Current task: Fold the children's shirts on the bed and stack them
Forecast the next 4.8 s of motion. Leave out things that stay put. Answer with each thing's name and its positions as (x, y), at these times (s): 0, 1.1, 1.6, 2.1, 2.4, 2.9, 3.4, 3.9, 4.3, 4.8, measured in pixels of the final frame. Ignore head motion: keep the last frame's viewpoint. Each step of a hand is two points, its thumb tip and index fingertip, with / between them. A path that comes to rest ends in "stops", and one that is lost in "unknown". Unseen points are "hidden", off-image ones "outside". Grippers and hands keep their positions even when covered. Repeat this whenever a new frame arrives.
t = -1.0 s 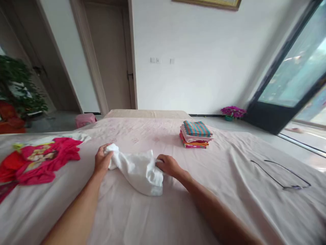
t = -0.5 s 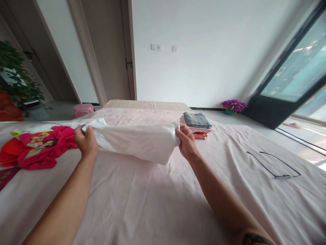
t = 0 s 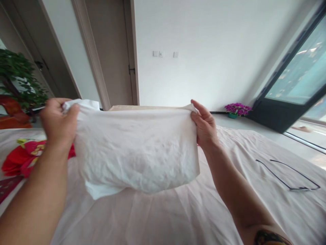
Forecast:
white T-shirt with CHINA print: (137, 148) (146, 158) (143, 165) (140, 158) (143, 159) (142, 160) (141, 165) stops
right hand: (192, 114)/(192, 102) (183, 159)/(177, 152) (175, 140)/(175, 136) (172, 132)/(172, 130) (175, 147)/(173, 145) (184, 175)/(174, 177) (168, 156)/(163, 153) (156, 145)/(157, 138) (162, 141)/(164, 135) (147, 163)/(151, 152)

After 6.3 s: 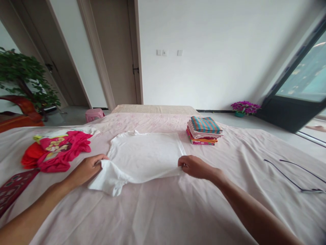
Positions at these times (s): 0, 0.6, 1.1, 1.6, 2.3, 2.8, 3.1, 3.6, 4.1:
white T-shirt with CHINA print: (144, 159) (146, 149) (147, 148) (146, 148) (144, 147) (143, 146) (146, 150) (145, 148) (141, 149)
left hand: (105, 163)/(110, 161) (112, 153)/(111, 151) (109, 153)/(108, 152) (106, 151)/(105, 150) (102, 147)/(101, 146) (100, 147)/(98, 145) (104, 151)/(103, 149) (136, 149)/(139, 146) (166, 140)/(164, 142)
right hand: (186, 166)/(180, 168) (182, 153)/(177, 145) (181, 147)/(182, 142) (188, 153)/(182, 144) (186, 146)/(184, 138) (187, 143)/(185, 135) (187, 152)/(182, 148) (181, 150)/(180, 149) (186, 145)/(183, 144)

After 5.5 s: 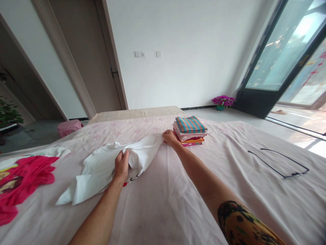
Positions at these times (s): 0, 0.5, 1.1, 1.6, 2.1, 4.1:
white T-shirt with CHINA print: (117, 163) (116, 164) (116, 165) (119, 164) (120, 164) (119, 175)
left hand: (128, 151)/(129, 155) (126, 150)/(129, 154) (124, 149)/(128, 154) (154, 156)/(154, 156) (152, 159)/(152, 157) (94, 138)/(91, 132)
right hand: (163, 139)/(163, 140) (160, 138)/(161, 138) (157, 137)/(157, 133) unknown

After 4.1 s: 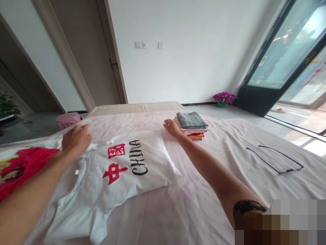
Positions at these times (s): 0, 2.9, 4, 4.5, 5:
white T-shirt with CHINA print: (120, 167) (124, 169) (129, 177) (127, 173) (128, 168)
left hand: (95, 130)/(92, 125) (66, 129)/(69, 131) (97, 147)/(88, 150) (86, 135)/(83, 135) (107, 142)/(109, 135)

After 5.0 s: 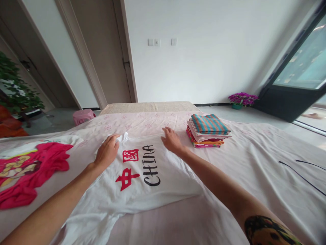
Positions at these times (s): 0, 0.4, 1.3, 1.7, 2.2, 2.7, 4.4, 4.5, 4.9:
white T-shirt with CHINA print: (137, 174) (137, 174) (134, 176) (135, 177) (133, 180) (135, 174) (136, 160) stops
left hand: (117, 143)/(119, 136) (117, 160)/(114, 151) (129, 217)/(138, 215) (125, 228)/(133, 229) (110, 241)/(116, 233) outside (95, 168)/(91, 159) unknown
right hand: (163, 138)/(163, 130) (165, 157)/(166, 146) (197, 195)/(192, 176) (206, 189)/(198, 179) (168, 184)/(168, 167) (176, 176)/(176, 163) (180, 162)/(176, 154) (180, 161)/(177, 153) (179, 159)/(176, 152)

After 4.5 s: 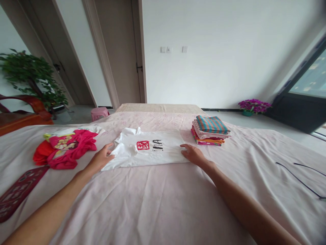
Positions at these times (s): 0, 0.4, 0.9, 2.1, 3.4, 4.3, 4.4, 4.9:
right hand: (184, 152)/(181, 147) (184, 150)/(181, 145) (185, 150)/(183, 147) (187, 150)/(184, 145) (186, 143)/(184, 143) (169, 156)/(166, 147) (171, 155)/(168, 146) (174, 152)/(172, 144)

